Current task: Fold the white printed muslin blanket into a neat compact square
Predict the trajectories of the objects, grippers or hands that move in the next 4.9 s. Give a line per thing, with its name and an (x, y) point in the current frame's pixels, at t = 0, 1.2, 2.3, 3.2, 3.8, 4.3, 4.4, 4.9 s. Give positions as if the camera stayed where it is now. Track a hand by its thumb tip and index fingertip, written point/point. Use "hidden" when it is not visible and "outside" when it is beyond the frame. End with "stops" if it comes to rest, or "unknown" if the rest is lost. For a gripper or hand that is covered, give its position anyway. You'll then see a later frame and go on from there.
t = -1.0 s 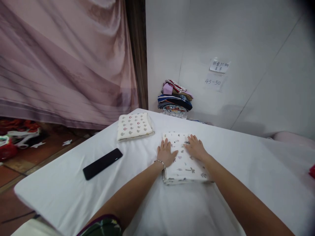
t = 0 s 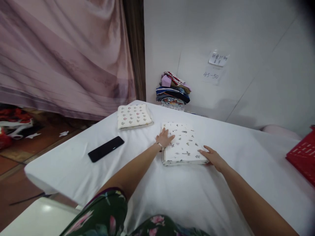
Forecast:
white printed muslin blanket: (183, 144) (183, 144) (183, 144) (183, 144) (183, 144) (181, 143) (181, 143) (186, 155)
left hand: (174, 137)/(168, 131) (164, 127)/(164, 128) (164, 124)/(161, 123) (174, 131)/(173, 126) (171, 151)/(174, 146) (166, 151)/(163, 143) (167, 151)/(163, 143) (164, 158)/(162, 144)
right hand: (199, 149)/(203, 146) (177, 170)/(172, 158) (177, 170)/(173, 157) (177, 170)/(172, 159) (188, 161)/(186, 152) (198, 150)/(203, 147) (197, 150)/(202, 146) (205, 169)/(211, 161)

